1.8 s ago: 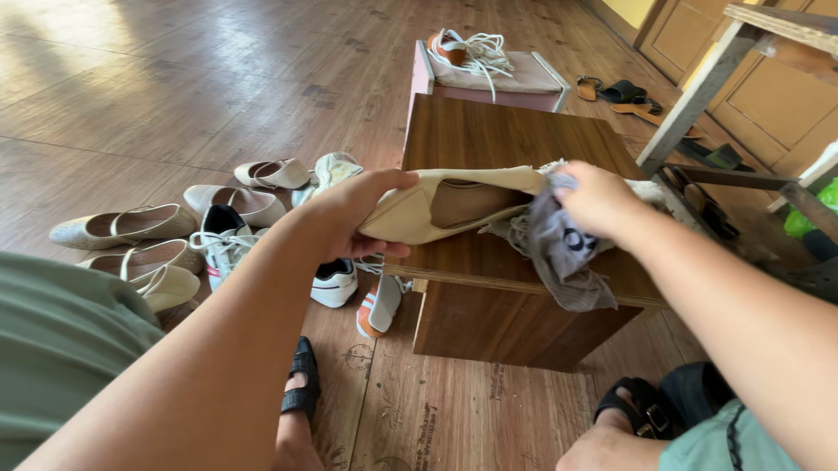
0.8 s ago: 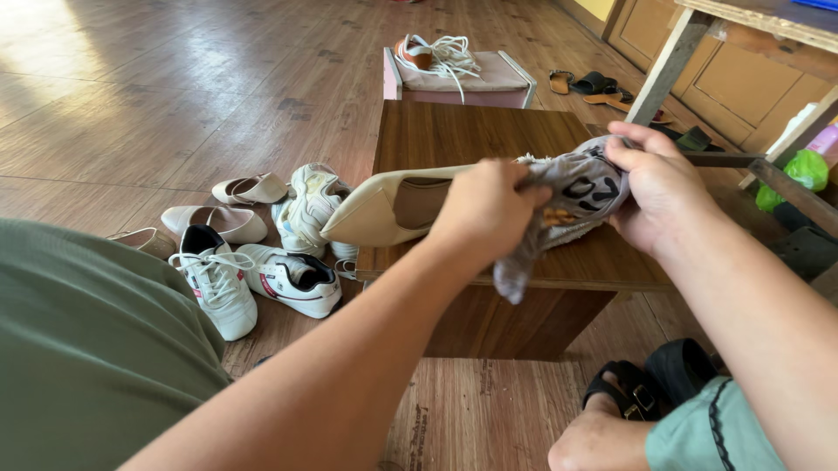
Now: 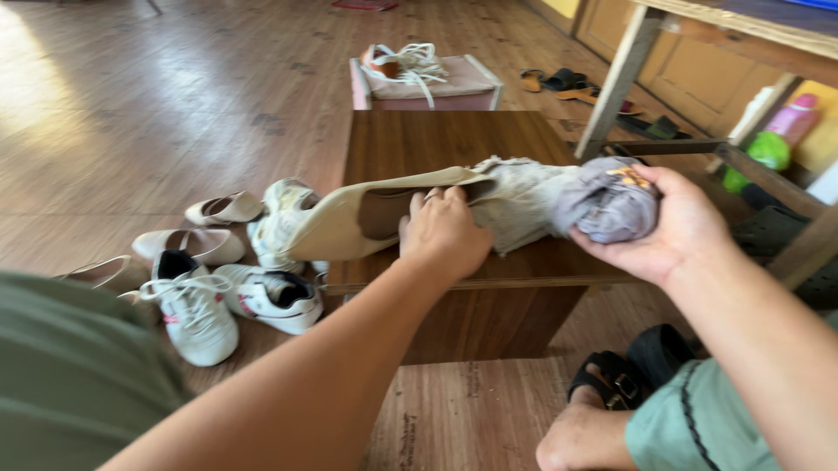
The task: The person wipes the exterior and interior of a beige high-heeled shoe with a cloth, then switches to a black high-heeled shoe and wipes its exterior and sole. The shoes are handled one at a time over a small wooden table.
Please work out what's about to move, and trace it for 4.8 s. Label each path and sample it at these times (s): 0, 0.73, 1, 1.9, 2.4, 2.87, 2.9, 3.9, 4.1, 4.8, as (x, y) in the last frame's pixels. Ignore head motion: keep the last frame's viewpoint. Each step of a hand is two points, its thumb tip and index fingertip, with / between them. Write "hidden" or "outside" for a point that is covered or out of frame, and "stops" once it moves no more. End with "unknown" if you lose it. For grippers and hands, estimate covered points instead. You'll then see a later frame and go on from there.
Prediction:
beige high-heeled shoe: (386, 213) (469, 141) (450, 148) (457, 170) (457, 162) (447, 160) (448, 157) (452, 182) (468, 150) (391, 204)
gray printed cloth: (609, 203) (511, 82) (498, 77) (454, 106) (479, 117) (469, 118) (461, 108) (442, 100) (467, 86) (360, 62)
left hand: (482, 228)/(457, 200) (440, 45)/(451, 93) (434, 18)/(473, 83) (378, 27)/(482, 104) (361, 44)/(483, 117) (334, 42)/(471, 106) (334, 43)/(471, 105) (360, 49)/(485, 118) (346, 27)/(469, 83) (287, 13)/(395, 66)
right hand: (636, 166)/(606, 160) (521, 71)/(501, 80) (467, 123)/(477, 79) (430, 92)/(433, 89) (450, 80)/(448, 112) (455, 77)/(446, 91) (454, 79)/(447, 91) (439, 101)/(451, 133) (472, 67)/(469, 86) (381, 20)/(380, 36)

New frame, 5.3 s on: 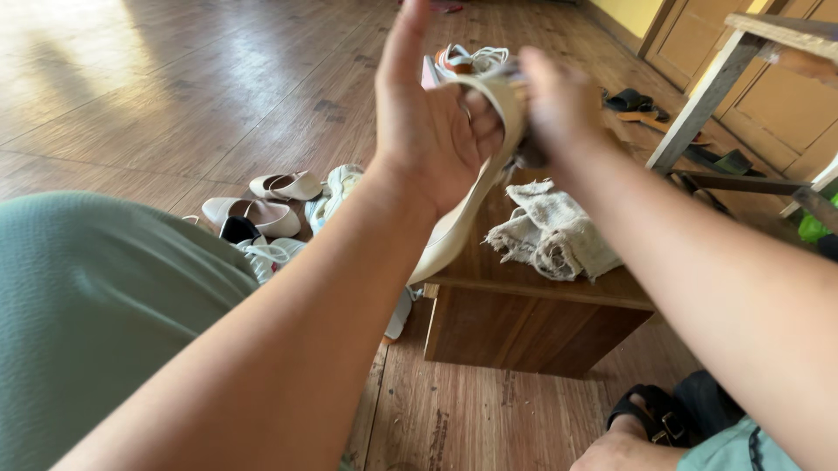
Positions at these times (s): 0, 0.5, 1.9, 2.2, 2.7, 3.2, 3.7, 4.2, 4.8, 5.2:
beige high-heeled shoe: (474, 190) (459, 100) (450, 153) (430, 159) (439, 163) (415, 159) (409, 155) (404, 148) (429, 157) (451, 161)
gray printed cloth: (524, 111) (493, 53) (500, 160) (466, 159) (471, 166) (441, 176) (441, 178) (434, 155) (461, 157) (523, 194)
left hand: (411, 7)/(495, 72) (432, 87)/(446, 83) (395, 124)/(404, 134) (395, 128)/(402, 138) (396, 132)/(402, 140) (395, 134)/(399, 141) (396, 134)/(399, 140) (402, 137)/(403, 142) (400, 133)/(398, 135) (404, 144)/(400, 147)
right hand: (530, 67)/(509, 85) (519, 45)/(498, 55) (477, 143)/(480, 129) (458, 173)/(450, 158) (469, 168)/(462, 157) (457, 168)/(452, 155) (445, 179)/(434, 172) (441, 157)/(433, 140) (465, 154)/(464, 137) (542, 177)/(534, 168)

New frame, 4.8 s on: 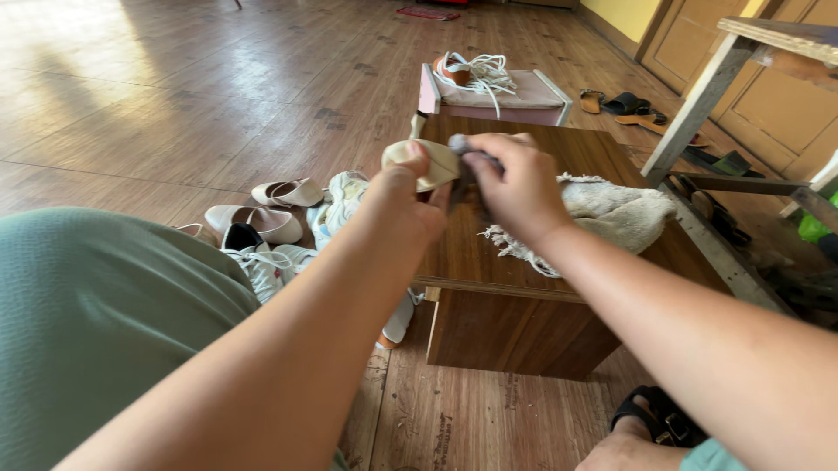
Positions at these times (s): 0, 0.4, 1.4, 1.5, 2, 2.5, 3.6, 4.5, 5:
beige high-heeled shoe: (440, 164) (462, 168) (438, 165) (457, 161) (426, 122) (422, 139) (411, 178) (455, 182) (458, 181)
gray printed cloth: (471, 164) (532, 200) (466, 177) (513, 183) (471, 127) (462, 146) (447, 193) (534, 206) (509, 198)
left hand: (411, 140)/(409, 142) (415, 151)/(411, 154) (403, 152)/(411, 155) (405, 146)/(412, 149) (399, 126)/(428, 123) (399, 87)/(427, 117) (371, 170)/(381, 171) (379, 165)/(390, 168) (404, 122)/(413, 144)
right hand: (475, 161)/(475, 145) (552, 183)/(544, 174) (476, 169)/(469, 153) (510, 156)/(506, 146) (454, 130)/(449, 105) (455, 145)/(461, 119) (443, 189)/(437, 172) (523, 179)/(538, 168) (503, 169)/(507, 165)

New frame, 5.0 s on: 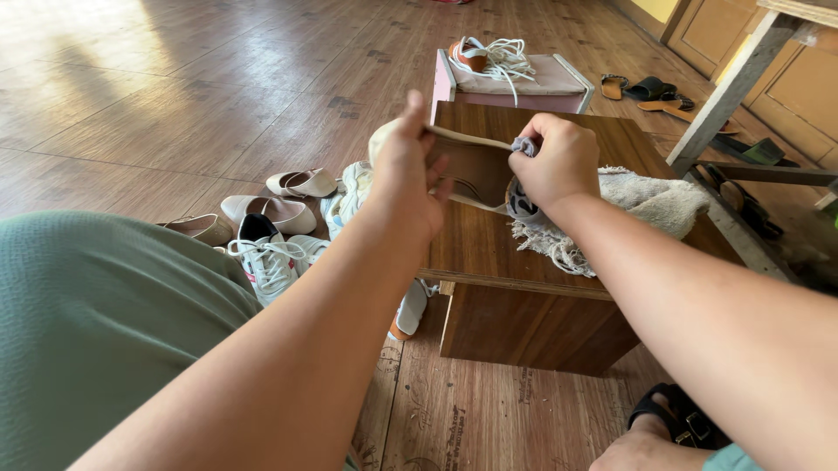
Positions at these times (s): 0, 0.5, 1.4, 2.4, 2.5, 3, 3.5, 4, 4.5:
beige high-heeled shoe: (469, 164) (470, 161) (435, 170) (523, 238) (517, 241) (521, 261) (564, 190) (557, 213) (480, 144)
gray printed cloth: (522, 181) (518, 189) (604, 159) (561, 53) (548, 44) (558, 43) (660, 66) (591, 35) (570, 53)
left hand: (412, 102)/(422, 126) (441, 117)/(481, 153) (513, 102)/(535, 138) (534, 29)/(588, 54) (519, 27)/(585, 56) (542, 48)/(596, 81) (535, 39)/(571, 81) (533, 59)/(571, 102) (614, 82)/(583, 109)
right hand: (517, 151)/(521, 146) (509, 157)/(518, 143) (594, 104)/(612, 108) outside (525, 55)/(562, 23) (539, 54)/(568, 25) outside/(668, 11) (568, 36)/(583, 10) (566, 55)/(571, 43)

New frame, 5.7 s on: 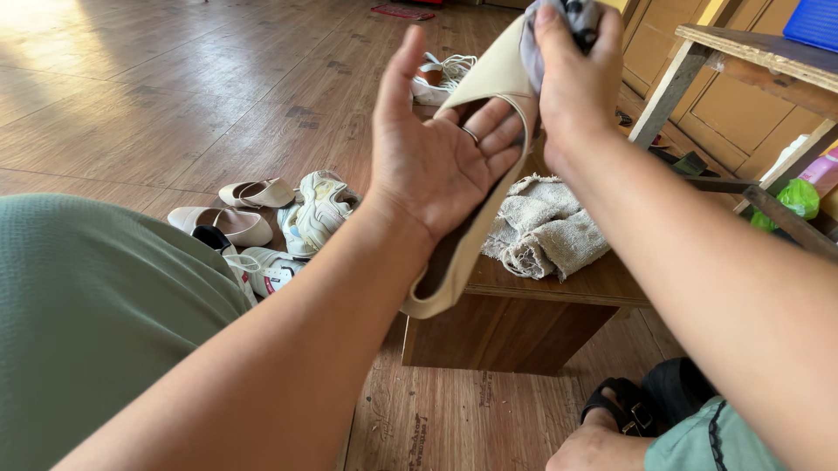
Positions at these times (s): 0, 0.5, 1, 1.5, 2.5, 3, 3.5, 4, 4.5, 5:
beige high-heeled shoe: (498, 183) (503, 196) (475, 185) (476, 152) (421, 151) (427, 182) (451, 154) (438, 255) (436, 261) (443, 248)
gray printed cloth: (550, 33) (563, 44) (545, 93) (562, 73) (506, 219) (567, 151) (545, 161) (545, 161) hidden hidden
frayed off-white towel: (543, 229) (543, 229) (543, 229) (543, 229) (543, 229) (543, 229) (540, 202) (462, 73) (448, 64) (495, 70)
left hand: (406, 35)/(497, 78) (401, 52)/(508, 92) (365, 49)/(486, 90) (336, 20)/(486, 38) (285, 50)/(411, 65) (318, 76)/(414, 118) (325, 63)/(442, 81) (378, 54)/(476, 91) (382, 45)/(449, 90) (382, 58)/(468, 109)
right hand: (543, 10)/(562, 11) (555, 1)/(566, 1) (518, 70)/(533, 64) (597, 7)/(592, 13) (478, 202)/(478, 180) (574, 129)/(580, 136) (562, 167)/(569, 175) (500, 21)/(524, 7) (464, 57)/(537, 17) (550, 35)/(551, 45)

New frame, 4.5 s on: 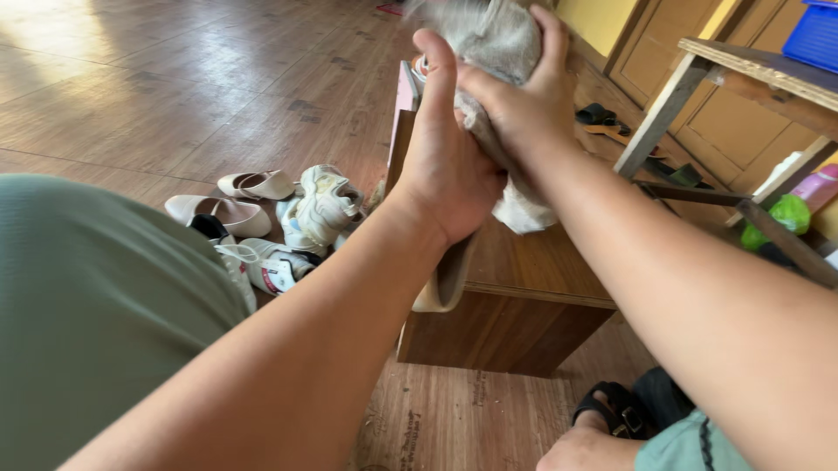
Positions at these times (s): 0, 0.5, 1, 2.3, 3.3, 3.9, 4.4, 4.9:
beige high-heeled shoe: (452, 262) (459, 249) (469, 269) (389, 153) (388, 155) (373, 164) (500, 119) (478, 233)
frayed off-white towel: (495, 65) (536, 73) (546, 72) (560, 150) (598, 174) hidden (568, 152) (563, 162)
left hand: (413, 45)/(471, 93) (412, 58)/(488, 112) (454, 53)/(521, 97) (484, 53)/(494, 84) (454, 50)/(525, 132) (393, 49)/(518, 124) (398, 52)/(533, 105) (359, 78)/(500, 88)
right hand: (487, 60)/(561, 23) (573, 41)/(573, 51) (540, 51)/(571, 39) (529, 104)/(529, 53) (541, 108)/(524, 119) (566, 132)/(564, 121) (575, 63)/(581, 54) (552, 64)/(537, 77)

